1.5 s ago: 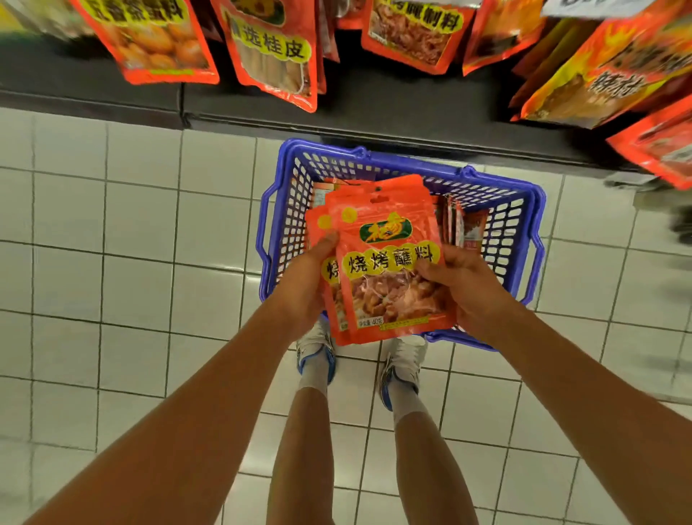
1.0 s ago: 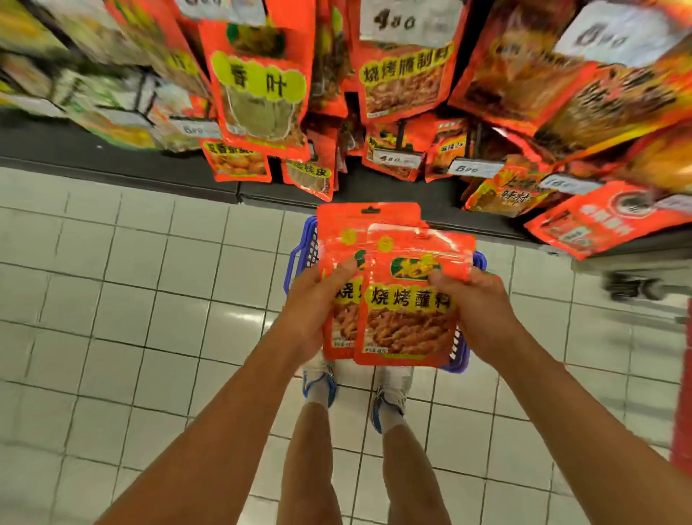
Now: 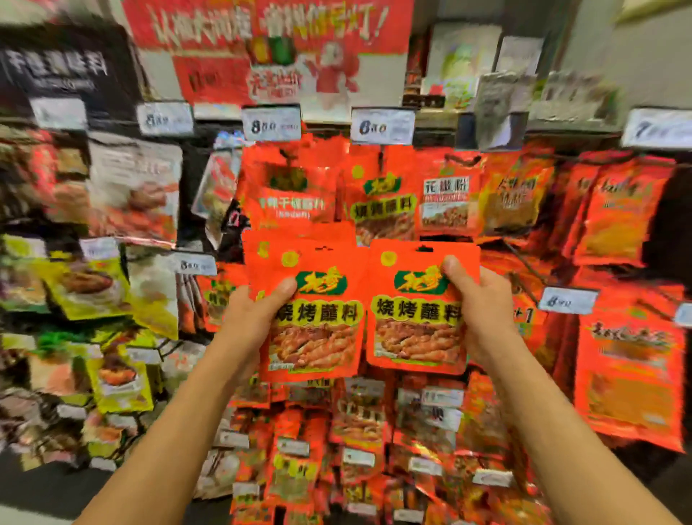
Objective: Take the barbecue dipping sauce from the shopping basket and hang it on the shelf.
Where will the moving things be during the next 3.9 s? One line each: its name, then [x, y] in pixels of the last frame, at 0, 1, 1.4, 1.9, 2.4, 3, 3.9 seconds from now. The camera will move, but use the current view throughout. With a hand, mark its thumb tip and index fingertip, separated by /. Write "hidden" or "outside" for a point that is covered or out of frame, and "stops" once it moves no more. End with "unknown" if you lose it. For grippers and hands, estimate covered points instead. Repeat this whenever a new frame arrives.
orange barbecue dipping seasoning packet: [421, 307] [397, 224] [405, 226] hidden hidden hidden hidden
orange barbecue dipping seasoning packet: [311, 312] [335, 240] [344, 237] [377, 221] [376, 218] hidden hidden
orange barbecue dipping seasoning packet: [292, 284] [291, 214] [298, 212] [302, 227] [282, 218] [359, 225] [382, 221]
left hand: [295, 283]/[300, 277] [316, 204]/[314, 208] [325, 202]/[324, 205] [294, 188]/[284, 206] [267, 189]/[268, 197] [352, 196]/[351, 205] [360, 232]/[352, 221]
right hand: [444, 259]/[434, 267] [398, 166]/[400, 182] [416, 163]/[425, 172] [405, 166]/[417, 181] [408, 162]/[419, 177] [390, 166]/[392, 199] [406, 212]/[435, 192]

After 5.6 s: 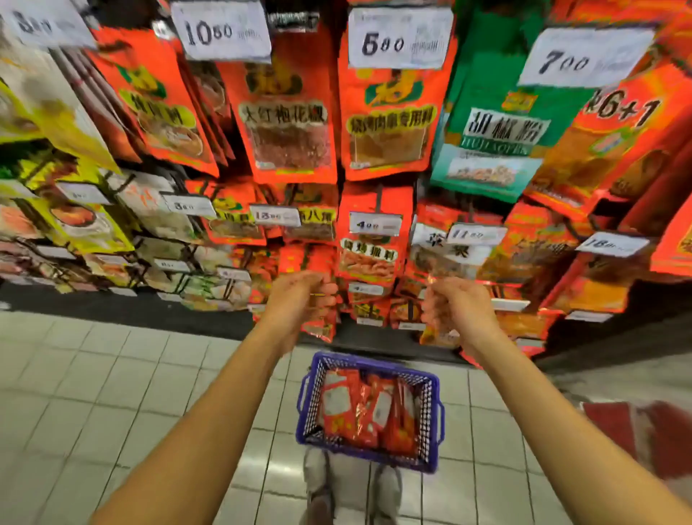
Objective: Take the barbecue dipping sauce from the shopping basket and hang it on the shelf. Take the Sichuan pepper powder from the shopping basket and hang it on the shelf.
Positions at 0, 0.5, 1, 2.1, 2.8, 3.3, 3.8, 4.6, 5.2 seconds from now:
orange barbecue dipping seasoning packet: hidden [338, 395] [335, 396] [330, 393] [325, 390] [341, 394] [352, 387] [345, 257] [338, 3]
Sichuan pepper powder packet: hidden hidden hidden [342, 416] [339, 411] [352, 401] [375, 393] [489, 245] outside
right hand: [436, 290]/[429, 297] [383, 418]/[383, 417] [349, 423]/[351, 429] [365, 415]/[361, 426] [346, 421]/[350, 430] [351, 409]/[347, 410] [388, 368]/[395, 372] [523, 174]/[521, 184] outside

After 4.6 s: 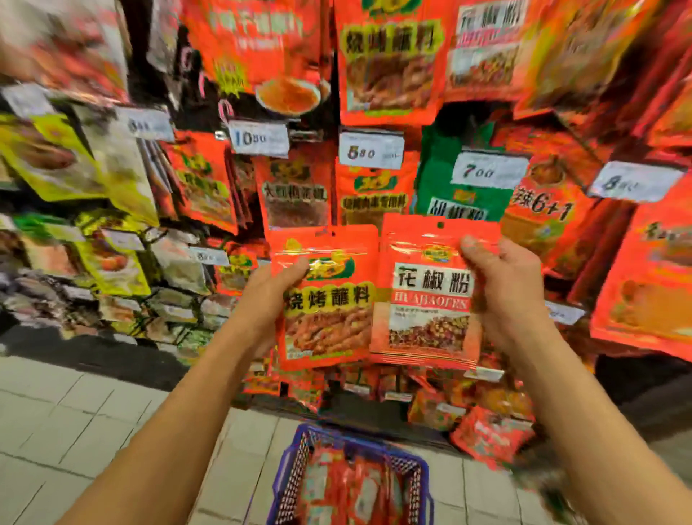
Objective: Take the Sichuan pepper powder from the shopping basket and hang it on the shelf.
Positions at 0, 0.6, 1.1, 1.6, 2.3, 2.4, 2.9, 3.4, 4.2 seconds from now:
orange barbecue dipping seasoning packet: [325, 296] [329, 141] [371, 47] [375, 51] [388, 43] [388, 44] [376, 16] stops
Sichuan pepper powder packet: [432, 292] [465, 145] [493, 89] [484, 97] [488, 107] [491, 106] [490, 88] [510, 53] [495, 50]
left hand: [311, 264]/[321, 266] [301, 47]/[310, 71] outside outside outside outside outside/[464, 4] outside outside/[449, 16]
right hand: [455, 244]/[451, 249] [527, 30]/[512, 47] outside outside outside/[529, 8] outside/[535, 10] outside outside outside/[552, 13]

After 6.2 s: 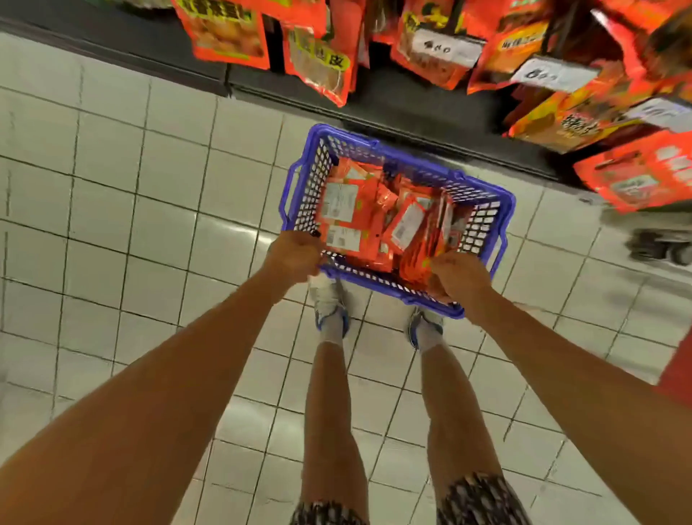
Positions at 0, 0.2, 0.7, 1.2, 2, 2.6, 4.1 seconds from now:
Sichuan pepper powder packet: [348, 202] [348, 202] [338, 199] [324, 196] [337, 207] [363, 194] hidden
Sichuan pepper powder packet: [351, 240] [351, 240] [351, 240] [347, 220] [362, 224] [409, 199] hidden
left hand: [326, 243]/[326, 250] [319, 241]/[317, 247] [323, 235]/[325, 232] [318, 218]/[323, 223] [342, 240]/[353, 228] [381, 197]/[392, 189] unknown
right hand: [431, 268]/[431, 275] [411, 273]/[405, 276] [354, 220]/[357, 227] [369, 228]/[367, 239] [362, 222]/[357, 222] [446, 153]/[447, 163] unknown

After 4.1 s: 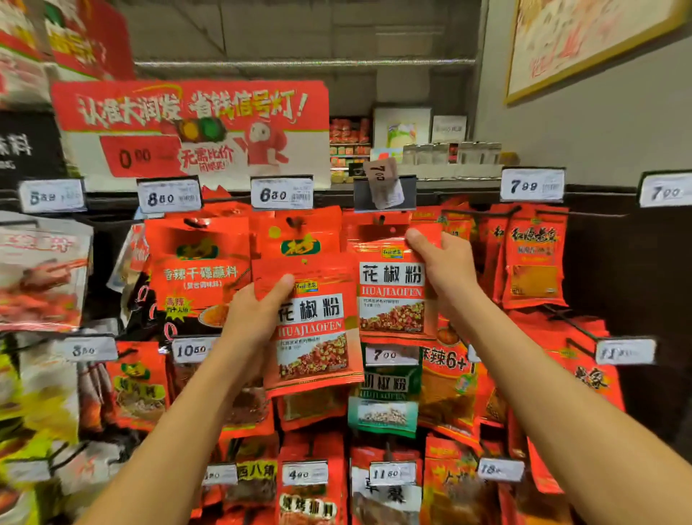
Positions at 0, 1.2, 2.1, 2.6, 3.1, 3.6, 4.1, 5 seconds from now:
Sichuan pepper powder packet: [309, 323] [360, 285] [380, 277] [380, 273] [379, 266] [376, 272] [370, 258] [369, 267]
Sichuan pepper powder packet: [393, 284] [415, 263] hidden hidden hidden hidden hidden hidden
left hand: [291, 276]/[298, 285] [341, 237]/[342, 242] [364, 220]/[364, 235] [366, 216]/[366, 233] [350, 240]/[353, 254] [351, 225]/[348, 247] [352, 218]/[339, 232] [287, 380]/[299, 387]
right hand: [406, 230]/[413, 249] [394, 215]/[392, 231] [427, 205]/[412, 223] [405, 212]/[409, 233] [406, 234]/[413, 255] [406, 223]/[414, 250] [393, 220]/[390, 235] [413, 382]/[409, 391]

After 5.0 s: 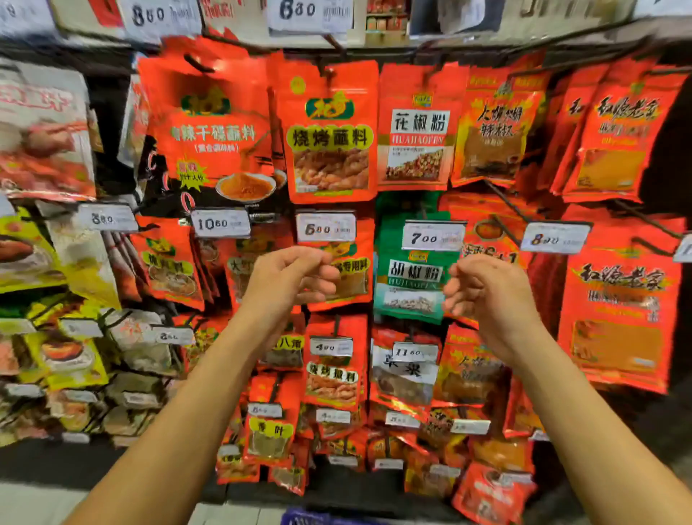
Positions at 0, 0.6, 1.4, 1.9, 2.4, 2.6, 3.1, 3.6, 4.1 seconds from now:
orange barbecue dipping seasoning packet: hidden hidden outside outside outside outside outside [323, 515] [277, 373]
orange barbecue dipping seasoning packet: hidden hidden hidden hidden outside outside outside [345, 523] [343, 371]
left hand: [316, 256]/[329, 263] [313, 495]/[316, 496] outside outside outside outside outside outside/[332, 521] [276, 356]/[288, 368]
right hand: [454, 266]/[450, 274] [409, 514]/[401, 514] outside outside outside outside outside [346, 475]/[351, 472] [365, 340]/[361, 331]

